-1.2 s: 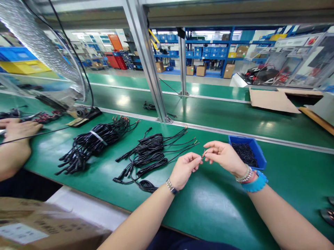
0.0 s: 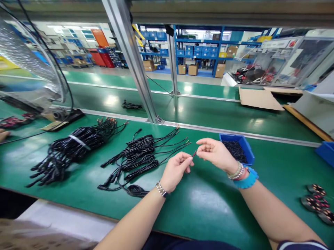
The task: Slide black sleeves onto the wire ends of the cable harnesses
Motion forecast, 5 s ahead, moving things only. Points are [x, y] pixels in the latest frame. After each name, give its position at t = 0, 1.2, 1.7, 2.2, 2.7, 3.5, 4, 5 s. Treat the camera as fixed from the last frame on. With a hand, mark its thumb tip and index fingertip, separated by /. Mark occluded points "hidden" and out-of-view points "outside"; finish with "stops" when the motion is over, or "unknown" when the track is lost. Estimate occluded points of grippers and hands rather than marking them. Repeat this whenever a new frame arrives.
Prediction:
coiled black cable: [144, 169] [144, 169] [144, 169] [144, 169] [144, 169] [145, 179] stops
left hand: [193, 158]/[193, 161] [192, 157]/[190, 160] [191, 157]/[189, 159] [191, 157]/[190, 160] [198, 166]/[197, 168] [199, 166]/[203, 172] [196, 161]/[195, 164] [197, 161]/[196, 165]
right hand: [202, 151]/[200, 144] [231, 150]/[231, 153] [216, 144]/[214, 142] [198, 150]/[197, 149] [194, 148]/[190, 144] [210, 155]/[208, 158] [236, 157]/[230, 156] [230, 156]/[227, 158]

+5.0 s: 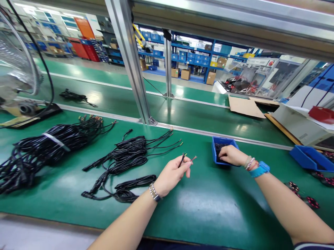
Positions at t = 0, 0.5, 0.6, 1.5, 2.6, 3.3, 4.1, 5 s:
small black sleeve: hidden hidden [226, 149] [195, 150] [193, 151] [191, 153] [190, 156] [186, 149]
left hand: [193, 162]/[191, 166] [192, 162]/[190, 165] [192, 162]/[190, 165] [189, 161]/[186, 163] [188, 158]/[185, 163] [186, 157]/[187, 164] [187, 157]/[188, 163] [183, 153]/[188, 150]
right hand: [221, 157]/[219, 159] [225, 150]/[224, 152] [225, 150]/[225, 151] [196, 151]/[195, 150] [195, 150]/[193, 151] [190, 156]/[191, 155] [191, 155]/[191, 156] [178, 162]/[177, 167]

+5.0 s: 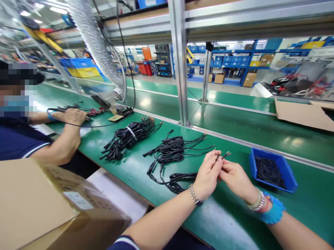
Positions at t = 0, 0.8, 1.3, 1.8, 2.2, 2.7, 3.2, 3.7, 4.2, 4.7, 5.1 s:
coiled black cable: [176, 187] [224, 120] stops
coiled black cable: [184, 177] [225, 117] stops
coiled black cable: [171, 158] [171, 163] [175, 165] [183, 180] [179, 183] [187, 177] [184, 174] stops
left hand: [222, 160]/[226, 158] [186, 168]/[187, 168] [222, 172]/[219, 175] [230, 180]/[224, 184] [221, 179]/[215, 183] [235, 167]/[229, 168] [232, 169]/[227, 171] [231, 167]/[226, 170] stops
right hand: [215, 168]/[213, 172] [250, 111]/[251, 109] [258, 142]/[258, 143] [263, 170]/[261, 173] [267, 167]/[265, 170] [233, 172]/[230, 176] [239, 162]/[237, 160] [239, 160]/[236, 158] [234, 163]/[232, 160] [239, 161]/[238, 160] [239, 161]/[237, 161]

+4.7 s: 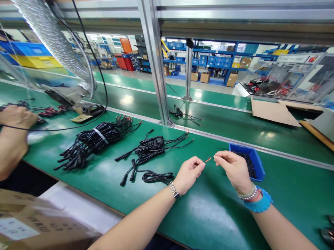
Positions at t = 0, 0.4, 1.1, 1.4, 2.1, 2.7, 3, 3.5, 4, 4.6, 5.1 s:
small black sleeve: [213, 157] [213, 157] [208, 163] hidden hidden hidden hidden hidden hidden hidden hidden
small black sleeve: hidden hidden hidden hidden [211, 157] [210, 155] [209, 157] [211, 158] [203, 165] [211, 169] hidden
left hand: [206, 164]/[203, 168] [207, 164]/[203, 168] [207, 166]/[204, 169] [207, 166]/[203, 169] [205, 164]/[200, 166] [202, 162]/[198, 164] [204, 164]/[200, 166] [205, 165]/[200, 166] [205, 167]/[203, 170] [208, 173]/[211, 172] [211, 175]/[216, 174]
right hand: [215, 158]/[214, 157] [215, 158]/[214, 157] [220, 159]/[217, 155] [238, 160]/[236, 164] [214, 158]/[213, 157] [213, 155]/[213, 153] [213, 158]/[212, 157] [213, 159]/[212, 158] [207, 166]/[207, 154] [189, 144]/[188, 146] [191, 142]/[189, 143]

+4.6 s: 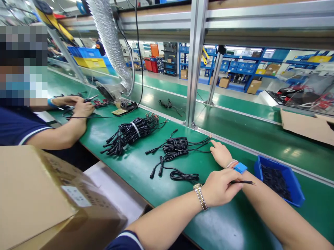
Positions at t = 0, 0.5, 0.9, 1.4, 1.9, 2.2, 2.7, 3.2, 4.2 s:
coiled black cable: [184, 176] [184, 178] [184, 177] [184, 179] [188, 182] [189, 182] [188, 182] [187, 181] [191, 181]
coiled black cable: [176, 151] [177, 153] [183, 154] [198, 164] [200, 177] [200, 175] stops
small black sleeve: hidden hidden hidden hidden hidden hidden hidden [269, 169] [251, 164]
left hand: [243, 186]/[245, 185] [246, 189]/[250, 189] [241, 186]/[249, 186] [242, 182]/[250, 183] [245, 183]/[249, 191] [243, 180]/[244, 190] [241, 178]/[242, 185] [239, 174]/[241, 178] [240, 175]/[238, 178]
right hand: [213, 150]/[211, 151] [218, 149]/[215, 149] [197, 152]/[197, 154] [231, 179]/[225, 183] [253, 190]/[247, 193] [280, 168]/[275, 169] [267, 175]/[264, 176] [268, 170]/[268, 171] [253, 168]/[251, 166]

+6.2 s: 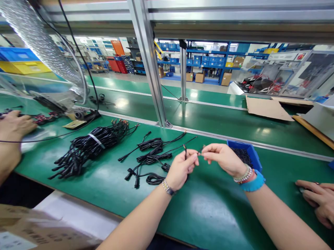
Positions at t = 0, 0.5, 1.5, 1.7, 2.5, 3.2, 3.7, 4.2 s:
coiled black cable: [156, 180] [153, 180] [156, 179] [156, 180] [156, 180] [188, 157] [184, 91] [188, 115]
coiled black cable: [166, 167] [164, 168] [167, 169] [166, 168] [167, 169] [177, 157] [186, 86] [192, 114]
coiled black cable: [150, 159] [150, 159] [150, 159] [150, 159] [150, 159] [150, 159] [158, 158] [161, 161]
small black sleeve: [200, 153] [193, 146] [201, 153] [202, 153] [199, 152] hidden hidden hidden
left hand: [196, 154]/[196, 155] [193, 150]/[194, 154] [200, 157]/[202, 161] [200, 156]/[202, 161] [198, 154]/[198, 160] [176, 147]/[172, 130] [168, 159]/[169, 158] [162, 151]/[160, 144]

